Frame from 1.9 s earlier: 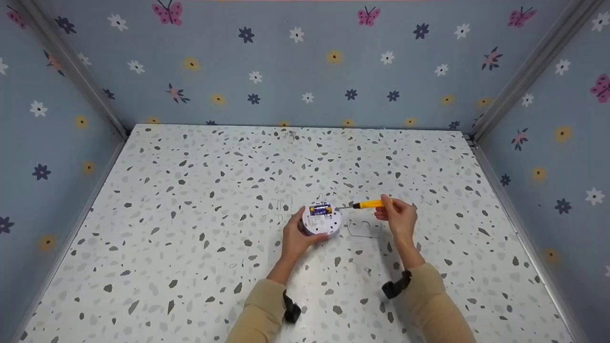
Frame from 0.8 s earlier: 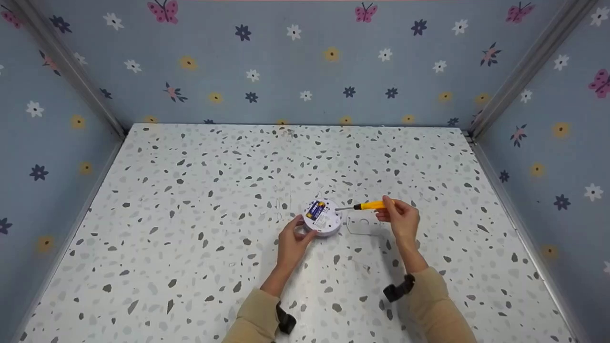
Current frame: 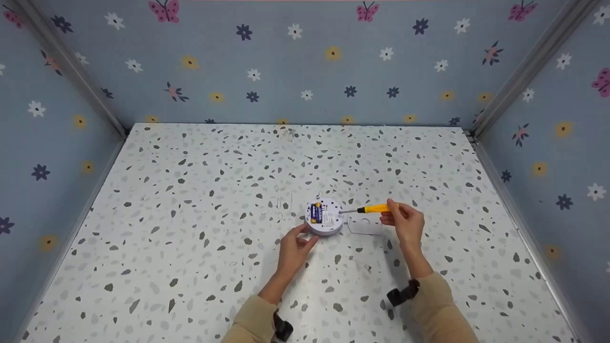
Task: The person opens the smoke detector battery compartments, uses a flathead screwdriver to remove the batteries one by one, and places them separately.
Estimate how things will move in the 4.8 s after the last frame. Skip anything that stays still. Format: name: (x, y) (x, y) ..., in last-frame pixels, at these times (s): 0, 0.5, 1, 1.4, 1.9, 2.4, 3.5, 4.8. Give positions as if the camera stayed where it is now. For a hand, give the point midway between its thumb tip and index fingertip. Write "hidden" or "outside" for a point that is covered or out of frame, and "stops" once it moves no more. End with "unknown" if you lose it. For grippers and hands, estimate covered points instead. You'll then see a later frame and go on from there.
yellow-handled screwdriver: (373, 209) (372, 212) (371, 212) (371, 212) (371, 214) (368, 216) (366, 215) (355, 210)
blue and yellow battery: (314, 213) (313, 214) (314, 214) (314, 214) (314, 216) (316, 219) (325, 225) (325, 225)
left hand: (306, 226) (301, 218) (301, 203) (303, 197) (306, 200) (301, 205) (301, 213) (302, 213)
right hand: (382, 198) (383, 200) (383, 201) (382, 201) (382, 202) (379, 204) (374, 204) (352, 198)

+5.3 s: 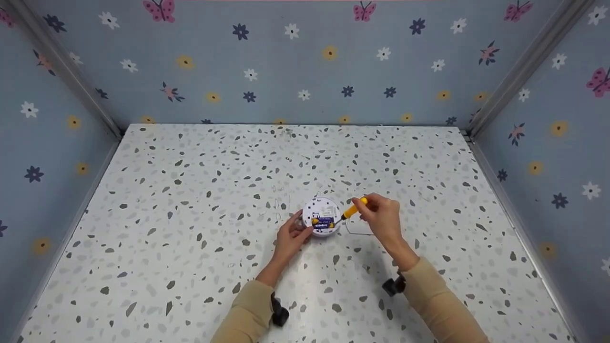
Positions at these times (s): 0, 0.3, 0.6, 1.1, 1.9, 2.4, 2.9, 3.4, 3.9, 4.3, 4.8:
yellow-handled screwdriver: (352, 211) (352, 210) (352, 210) (354, 210) (360, 211) (364, 214) (366, 215) stops
right hand: (347, 197) (347, 196) (348, 197) (350, 198) (363, 198) (370, 200) (374, 203) (373, 203) (373, 203) stops

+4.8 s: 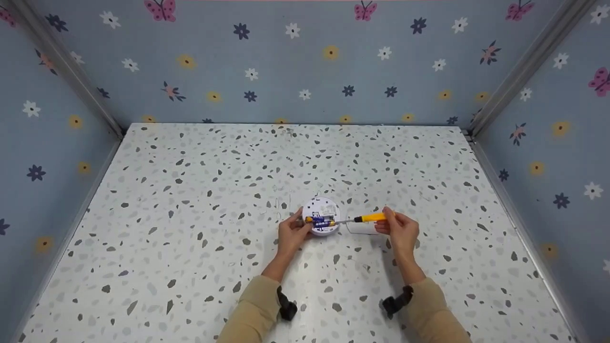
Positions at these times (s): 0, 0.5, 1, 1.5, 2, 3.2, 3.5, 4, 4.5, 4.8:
yellow-handled screwdriver: (370, 217) (379, 215) (397, 210) (404, 208) (401, 211) stops
right hand: (378, 205) (388, 205) (406, 201) (413, 201) (410, 206) (398, 208) (386, 208) (361, 207) (337, 206) (326, 207)

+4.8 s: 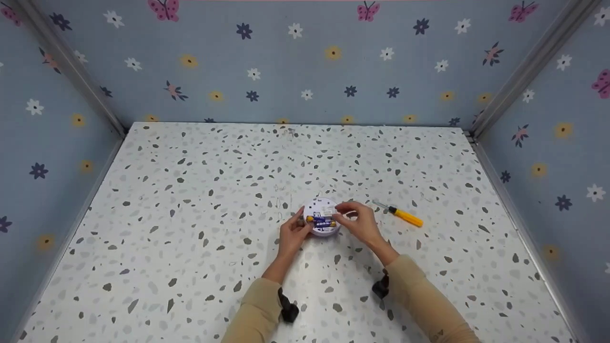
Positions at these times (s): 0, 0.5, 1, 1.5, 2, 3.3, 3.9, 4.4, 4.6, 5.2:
blue and yellow battery: (319, 219) (319, 219) (319, 218) (319, 218) (319, 217) (325, 210) (340, 195) (347, 188) (349, 188) (355, 194)
right hand: (327, 207) (314, 210) (309, 212) (307, 214) (307, 214) (314, 206) (329, 191) (337, 184) (339, 184) (344, 190)

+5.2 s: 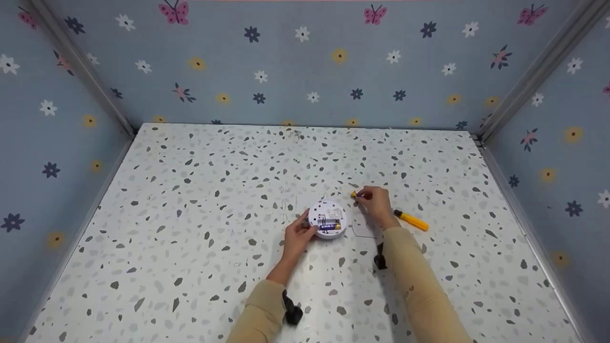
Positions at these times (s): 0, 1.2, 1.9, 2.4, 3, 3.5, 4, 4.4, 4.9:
right hand: (349, 193) (352, 196) (339, 210) (329, 219) stops

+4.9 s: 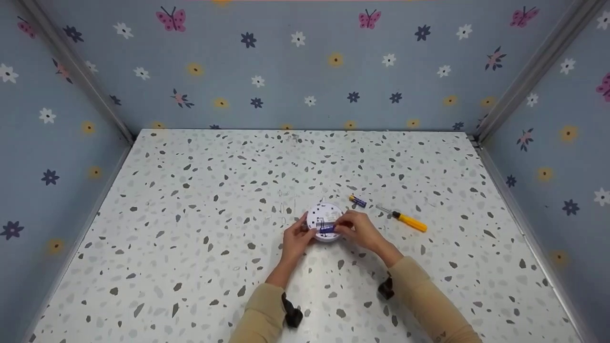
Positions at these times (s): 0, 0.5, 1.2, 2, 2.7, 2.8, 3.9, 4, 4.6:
blue and yellow battery: (329, 230) (334, 224) (347, 212) (351, 206) stops
right hand: (328, 223) (334, 218) (346, 208) (350, 202) (349, 204) (350, 204) (355, 216) (355, 217) (357, 223)

